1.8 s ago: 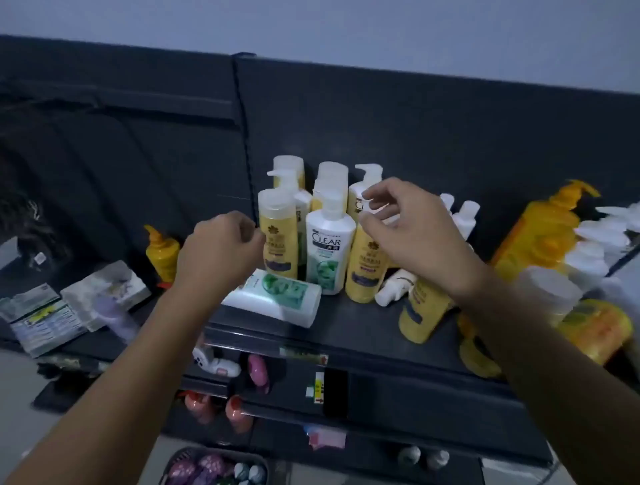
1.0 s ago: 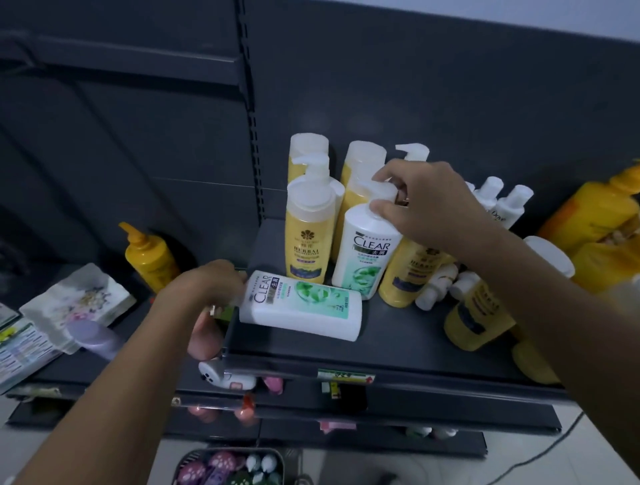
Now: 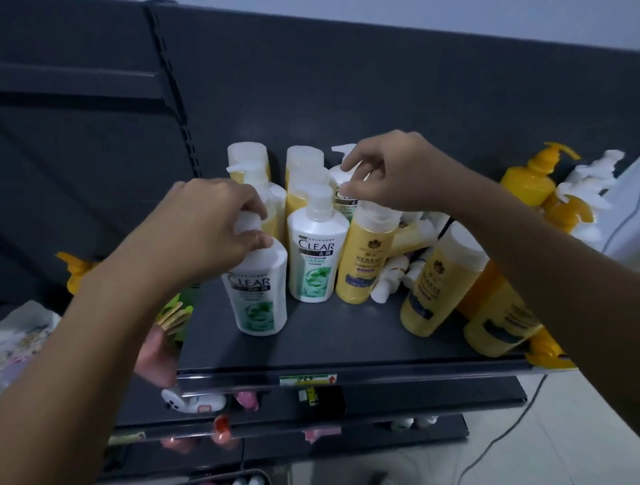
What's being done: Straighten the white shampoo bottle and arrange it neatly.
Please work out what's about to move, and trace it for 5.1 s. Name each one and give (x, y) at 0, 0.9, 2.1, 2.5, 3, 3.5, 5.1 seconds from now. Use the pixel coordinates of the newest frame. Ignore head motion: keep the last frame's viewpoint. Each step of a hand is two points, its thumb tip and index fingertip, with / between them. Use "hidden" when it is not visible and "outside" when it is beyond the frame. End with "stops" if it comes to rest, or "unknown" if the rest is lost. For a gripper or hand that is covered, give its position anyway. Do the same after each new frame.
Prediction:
white Clear pump shampoo bottle: (256, 287) (322, 295) stops
white Clear pump shampoo bottle: (316, 252) (316, 252) (316, 252) (316, 252) (316, 252) (311, 215) (439, 254)
white Clear pump shampoo bottle: (272, 203) (272, 203) (272, 203) (272, 203) (272, 213) (249, 183) hidden
yellow Herbal shampoo bottle: (366, 254) (368, 250) hidden (237, 289) (252, 288) stops
left hand: (275, 235)/(264, 215) (344, 227)/(326, 201) unknown
right hand: (340, 187)/(343, 170) (365, 233)/(363, 199) unknown

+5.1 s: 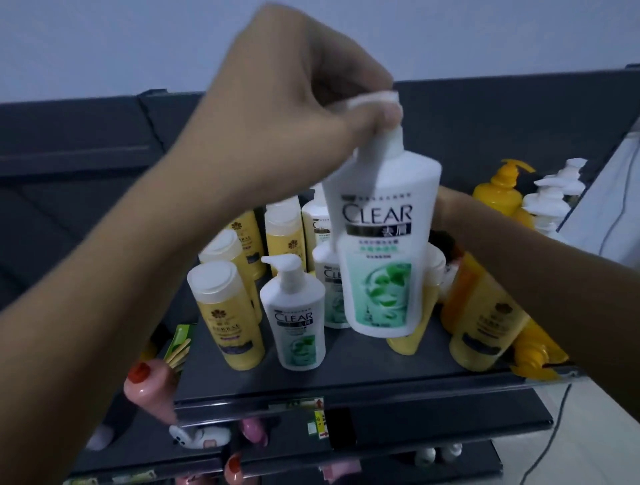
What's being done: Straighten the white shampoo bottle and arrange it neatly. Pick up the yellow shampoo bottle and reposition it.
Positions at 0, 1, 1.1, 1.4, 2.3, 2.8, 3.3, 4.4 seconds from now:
white Clear pump shampoo bottle: (296, 322) (296, 322) (296, 322) (298, 325) (344, 345) (343, 344) (343, 339) (343, 339)
white Clear pump shampoo bottle: hidden (358, 313) (357, 312) (357, 312) (375, 291) (375, 283) stops
yellow Herbal shampoo bottle: (232, 262) (232, 262) (232, 262) (232, 262) (232, 262) (232, 262) (232, 262) (229, 244)
yellow Herbal shampoo bottle: (422, 305) (422, 305) (422, 305) (413, 302) (414, 307) (418, 296) hidden (270, 268)

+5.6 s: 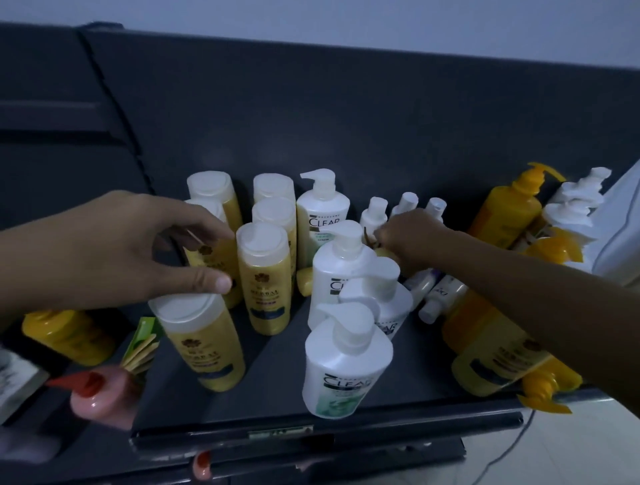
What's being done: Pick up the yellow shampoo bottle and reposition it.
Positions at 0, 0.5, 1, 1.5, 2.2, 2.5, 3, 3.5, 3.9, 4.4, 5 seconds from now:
yellow Herbal shampoo bottle: (202, 338) (196, 338) hidden hidden (201, 264) stops
yellow Herbal shampoo bottle: (375, 260) (381, 224) hidden hidden (197, 347) (198, 349) (198, 349) (198, 349) (198, 349) (198, 349) (196, 362)
yellow Herbal shampoo bottle: (505, 352) (505, 352) (505, 352) (505, 352) (505, 352) (505, 352) (505, 352) (534, 361) (566, 276) (302, 210) (263, 347)
left hand: (227, 286)/(245, 231) (200, 331)/(212, 278) unknown
right hand: (394, 265)/(394, 251) (382, 221)/(377, 200) unknown

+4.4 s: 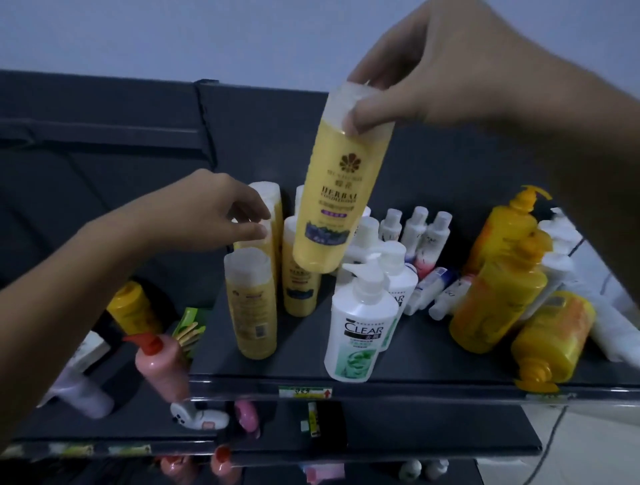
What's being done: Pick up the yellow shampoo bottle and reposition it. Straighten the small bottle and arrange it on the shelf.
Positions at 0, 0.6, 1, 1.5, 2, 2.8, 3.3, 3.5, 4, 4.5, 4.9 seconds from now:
white Clear pump shampoo bottle: (359, 331) (359, 331) (359, 331) (357, 335) (357, 330) (338, 322) stops
white Clear pump shampoo bottle: (396, 290) (396, 290) (396, 290) (397, 293) (382, 254) (433, 236) stops
yellow Herbal shampoo bottle: (252, 304) (251, 307) (251, 301) (269, 292) stops
yellow Herbal shampoo bottle: (341, 180) (298, 289) (307, 289) (402, 254) stops
small white Lux bottle: hidden hidden hidden hidden hidden hidden hidden hidden (406, 296) (397, 315) (395, 327)
small white and blue Dove bottle: (428, 290) (428, 290) (428, 290) (428, 290) (428, 290) (428, 290) (405, 279) (411, 277) (424, 286) (442, 298) (440, 295)
left hand: (266, 230)/(270, 217) (282, 261)/(266, 254) (284, 262)/(270, 245) (384, 293)/(379, 262) (385, 285)/(387, 263) (428, 279)/(422, 266) (379, 305)/(367, 287) (388, 299)/(386, 295) (417, 260)/(419, 248) (417, 284)/(414, 272) (417, 295)/(414, 281)
right hand: (360, 130)/(363, 110) (298, 272)/(298, 242) (302, 277)/(306, 244) (390, 269)/(392, 253) (372, 257)/(384, 255) (431, 293)/(426, 281) (421, 308)/(408, 290) (424, 308)/(409, 286) (432, 266)/(430, 265) (437, 276)/(437, 273) (438, 270)/(423, 265)

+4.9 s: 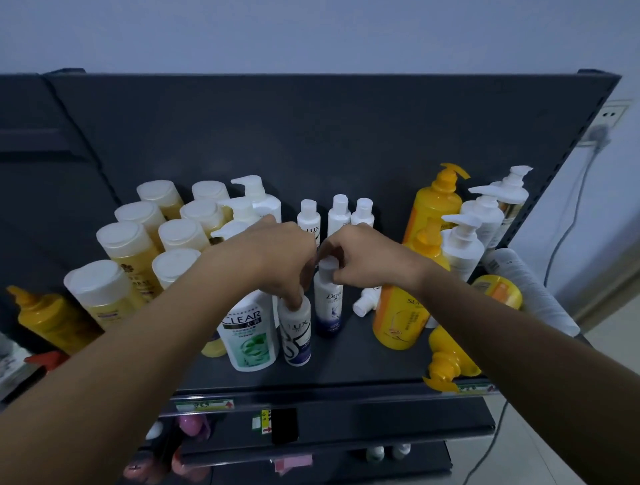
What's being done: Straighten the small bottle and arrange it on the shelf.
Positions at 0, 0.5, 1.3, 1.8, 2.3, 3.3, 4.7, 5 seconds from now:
small white and blue Dove bottle: (328, 297) (338, 310) stops
small white and pink Dove bottle: (367, 301) (367, 301) hidden hidden (349, 259) (370, 310) stops
small white Lux bottle: (309, 220) (309, 220) (309, 220) (309, 220) (309, 220) (309, 220) (292, 261) (295, 252)
small white and pink Dove bottle: (362, 213) (362, 213) (362, 213) (362, 213) (360, 220) (357, 233) (355, 255) (355, 258)
left hand: (301, 300)/(303, 283) (301, 289)/(302, 272) (322, 215)/(315, 210) (318, 219)/(308, 219) (320, 218)/(313, 214) (309, 204)/(314, 186) (305, 244)/(295, 231) (341, 214)/(325, 205)
right hand: (332, 269)/(321, 263) (346, 289)/(335, 277) (367, 309)/(354, 293) (348, 264)/(348, 264) (367, 248)/(371, 224) (351, 204)/(356, 196) (354, 234)/(335, 208) (419, 199)/(408, 169)

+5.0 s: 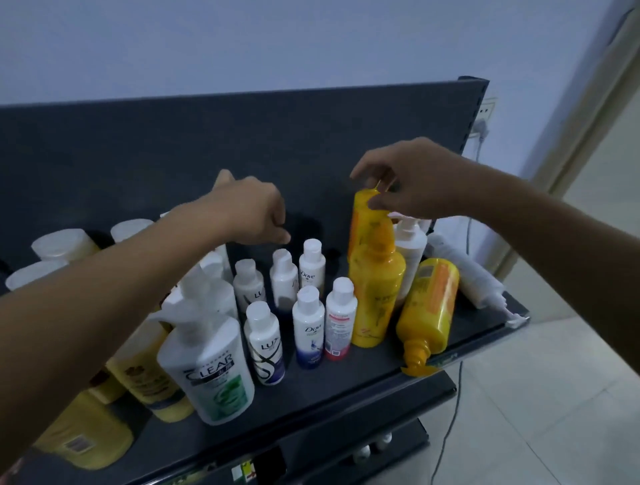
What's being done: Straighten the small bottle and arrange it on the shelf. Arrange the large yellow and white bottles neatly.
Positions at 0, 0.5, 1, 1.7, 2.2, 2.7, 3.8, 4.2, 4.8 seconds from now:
large yellow pump bottle: (375, 292) (389, 289) (392, 280) (366, 207) stops
large yellow pump bottle: (429, 305) (429, 305) (429, 305) (429, 305) (418, 305) (408, 290) (401, 295) stops
tall white and gold pump bottle: (408, 255) (408, 255) (418, 255) (488, 197) (504, 225) (488, 245) (470, 254) (452, 257) (450, 256)
tall white and gold pump bottle: (466, 272) (466, 272) (466, 272) (466, 272) (466, 272) (466, 272) (466, 272) (462, 271) (481, 249)
left hand: (295, 231)/(276, 224) (416, 241)/(388, 226) (396, 230)/(379, 220) (460, 296)/(429, 271) (423, 341)/(409, 326) (430, 258)/(407, 239) (477, 205)/(453, 173) (461, 211)/(449, 197) (455, 211)/(446, 200)
right hand: (370, 205)/(353, 178) (412, 225)/(410, 209) (410, 222)/(418, 215) (491, 150)/(484, 134) (511, 185)/(509, 171) (484, 209)/(486, 193) (520, 312)/(534, 303) (511, 313)/(501, 304) (522, 213)/(521, 210)

